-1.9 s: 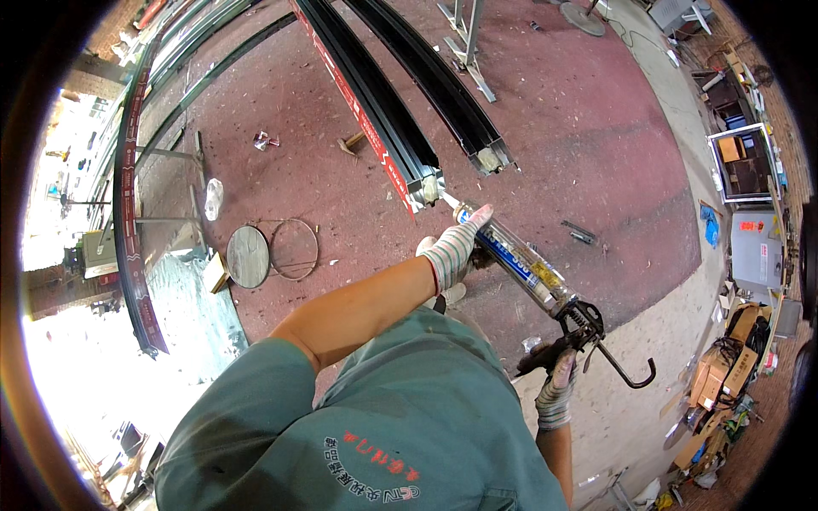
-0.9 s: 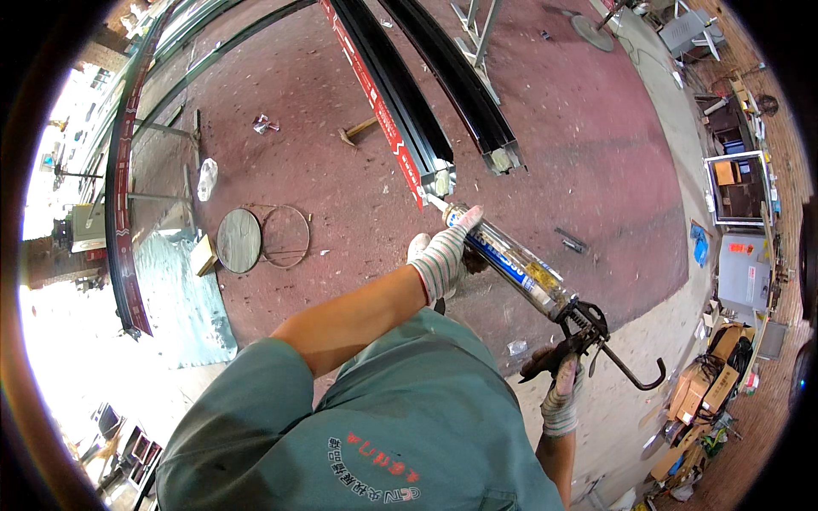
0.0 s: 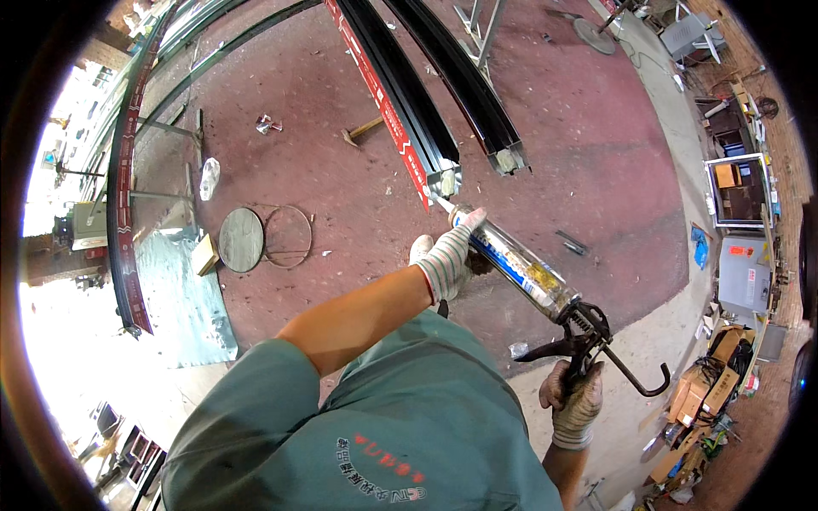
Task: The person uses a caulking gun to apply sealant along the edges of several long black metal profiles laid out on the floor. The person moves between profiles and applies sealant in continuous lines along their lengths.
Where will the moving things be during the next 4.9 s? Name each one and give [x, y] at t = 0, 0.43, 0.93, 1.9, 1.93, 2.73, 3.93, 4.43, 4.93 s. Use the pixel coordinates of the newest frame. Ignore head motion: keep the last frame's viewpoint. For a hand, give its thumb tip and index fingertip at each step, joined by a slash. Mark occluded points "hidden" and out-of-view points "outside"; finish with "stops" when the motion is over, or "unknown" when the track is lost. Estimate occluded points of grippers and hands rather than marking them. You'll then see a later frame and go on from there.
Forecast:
caulking gun with sealant cartridge: [546, 287] [554, 300] [561, 321] [534, 313] [531, 310] [519, 291] [517, 297] [513, 300] [510, 307]
left hand: [473, 211]/[476, 231] [499, 248]/[494, 269] outside/[650, 509] [485, 222]/[495, 245] [485, 224]/[493, 245] [479, 209]/[479, 227] [472, 214]/[478, 232] [472, 222]/[476, 240] [465, 233]/[470, 246]
right hand: [610, 364]/[561, 377] [620, 376]/[570, 384] [596, 393]/[563, 394] [543, 391]/[542, 372] [541, 386]/[542, 367] [550, 363]/[517, 343] [542, 364]/[522, 345] [531, 366]/[519, 354] [526, 372]/[521, 354]

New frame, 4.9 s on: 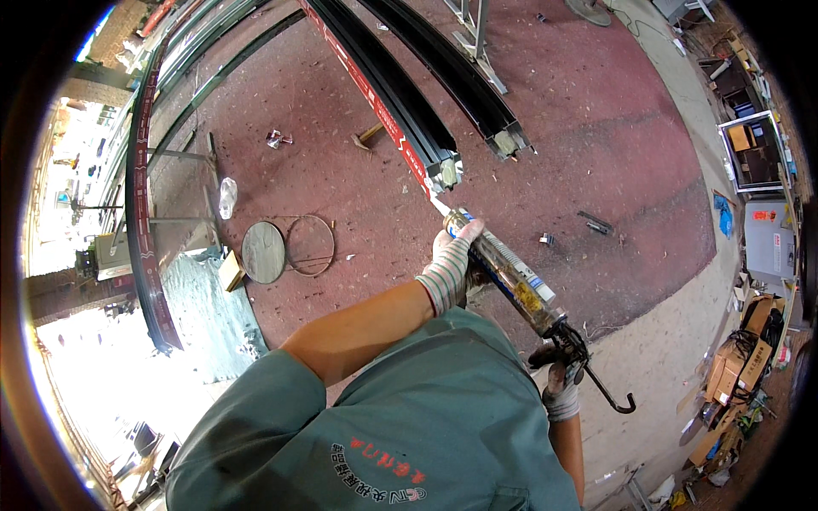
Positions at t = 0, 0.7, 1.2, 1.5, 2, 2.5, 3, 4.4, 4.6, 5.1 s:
caulking gun with sealant cartridge: [527, 294] [531, 290] [531, 290] [534, 287] [547, 279] [547, 279] [551, 273] [539, 273] [542, 273] [546, 274]
left hand: [473, 222]/[481, 236] [481, 217]/[487, 232] [484, 214]/[489, 231] [487, 211]/[491, 229] [495, 203]/[501, 223] [496, 206]/[502, 225] [504, 194]/[510, 219] [482, 193]/[488, 213] [485, 192]/[491, 212] [488, 186]/[496, 209]
right hand: [547, 361]/[542, 342] [551, 357]/[541, 344] [556, 353]/[544, 348] [559, 352]/[548, 342] [566, 351]/[557, 336] [566, 347]/[550, 338] [568, 349]/[559, 333] [586, 343]/[555, 330] [577, 346]/[552, 334] [576, 350]/[554, 335]

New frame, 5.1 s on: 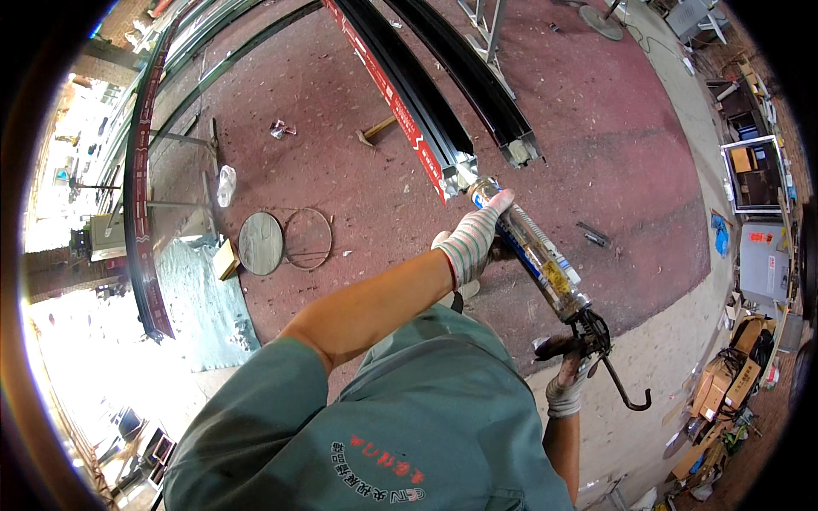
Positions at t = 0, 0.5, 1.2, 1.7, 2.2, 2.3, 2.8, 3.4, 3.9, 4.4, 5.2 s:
caulking gun with sealant cartridge: [555, 277] [553, 280] [542, 287] [557, 293] [573, 265] [573, 262] [572, 261] [565, 265] [555, 273] [547, 276] [541, 285]
left hand: [504, 188]/[508, 212] [503, 194]/[508, 219] [499, 210]/[502, 229] [531, 205]/[532, 227] [569, 180]/[561, 200] [570, 176]/[563, 197] [569, 175]/[561, 196] [560, 178]/[554, 202] [551, 184]/[544, 209] [542, 187]/[535, 214] [541, 196]/[531, 224]
right hand: [580, 353]/[557, 338] [574, 354]/[557, 344] [576, 360]/[547, 348] [558, 367]/[550, 342] [572, 348]/[545, 330] [571, 344]/[548, 324] [574, 343]/[547, 324] [574, 347]/[543, 329] [558, 348]/[549, 325] [539, 348]/[534, 336] [541, 360]/[529, 339]

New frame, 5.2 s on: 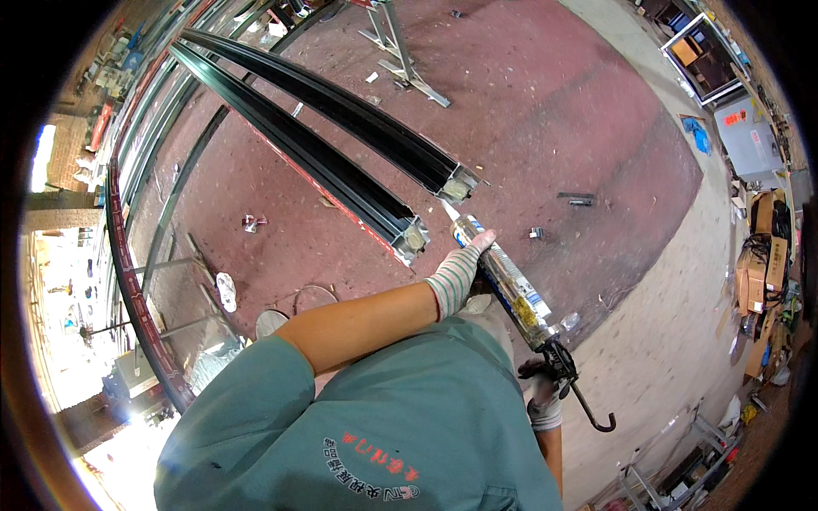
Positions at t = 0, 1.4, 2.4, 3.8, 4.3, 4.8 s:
caulking gun with sealant cartridge: [523, 309] [533, 305] [533, 303] [540, 285] stops
left hand: [490, 230]/[494, 255] [504, 231]/[506, 252] [509, 226]/[509, 245] [508, 200]/[507, 223] [518, 208]/[516, 230] [517, 208]/[514, 230]
right hand: [548, 374]/[534, 355] [559, 368]/[535, 356] [546, 375]/[540, 352] [563, 360]/[544, 342] [558, 369]/[552, 345] [550, 367]/[549, 340]

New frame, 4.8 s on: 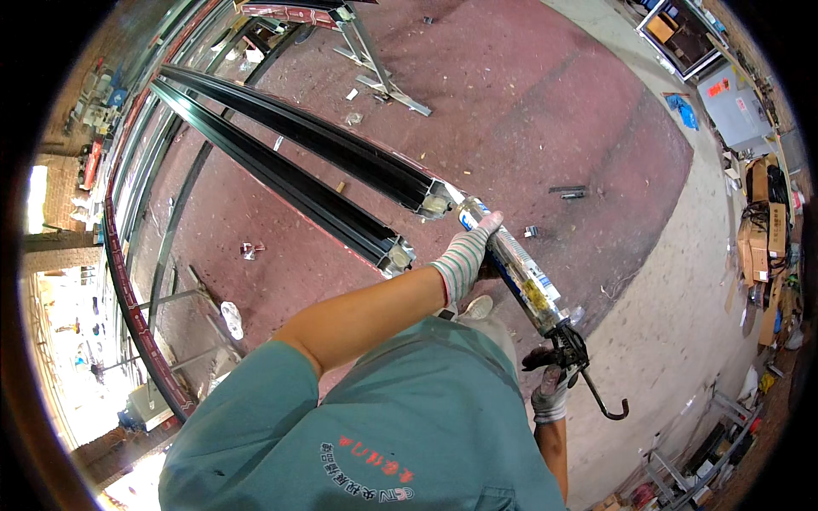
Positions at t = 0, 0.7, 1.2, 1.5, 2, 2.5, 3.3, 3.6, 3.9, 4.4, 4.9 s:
caulking gun with sealant cartridge: [533, 291] [540, 295] [539, 293] [525, 295] [525, 298] [531, 300] [522, 305] [523, 304] [527, 305] [526, 304] [541, 340]
left hand: [498, 213]/[499, 235] [512, 221]/[511, 241] [509, 220]/[510, 239] [487, 217]/[491, 239] [485, 221]/[490, 244] [497, 223]/[501, 246] [479, 231]/[485, 253] [481, 233]/[486, 254] [486, 233]/[495, 253] [478, 229]/[493, 247] [460, 297]/[477, 309]
right hand: [549, 368]/[547, 341] [557, 364]/[546, 349] [558, 366]/[551, 348] [555, 371]/[537, 353] [550, 373]/[544, 345] [556, 371]/[540, 355] [555, 376]/[547, 346] [557, 376]/[548, 346] [559, 376]/[549, 347] [579, 387]/[547, 363] [584, 386]/[577, 353]

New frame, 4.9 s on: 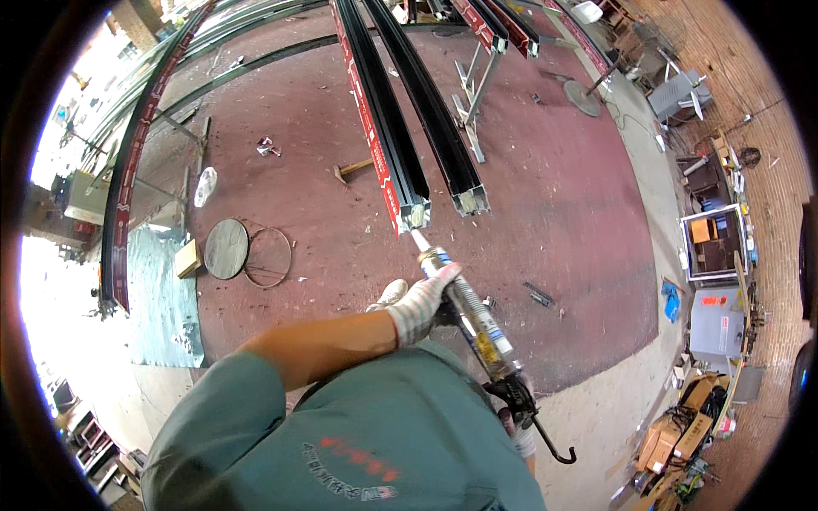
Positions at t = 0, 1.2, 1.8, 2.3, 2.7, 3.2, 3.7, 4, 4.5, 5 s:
caulking gun with sealant cartridge: [487, 344] [221, 406] [155, 394] [105, 364] [95, 324] [105, 348] [113, 371] [107, 362] stops
left hand: [453, 267]/[456, 287] [179, 395]/[194, 393] [141, 408]/[152, 400] [94, 388]/[101, 381] [81, 319]/[89, 319] [91, 316]/[100, 324] [99, 332]/[115, 342] [102, 318]/[115, 330] stops
right hand: [496, 408]/[502, 380] [268, 432]/[264, 410] [163, 397]/[168, 393] [116, 352]/[113, 348] [103, 334]/[109, 330] [114, 381]/[122, 375] [118, 415]/[129, 405] [102, 399]/[116, 394] [99, 391]/[111, 390] [109, 394]/[118, 389]

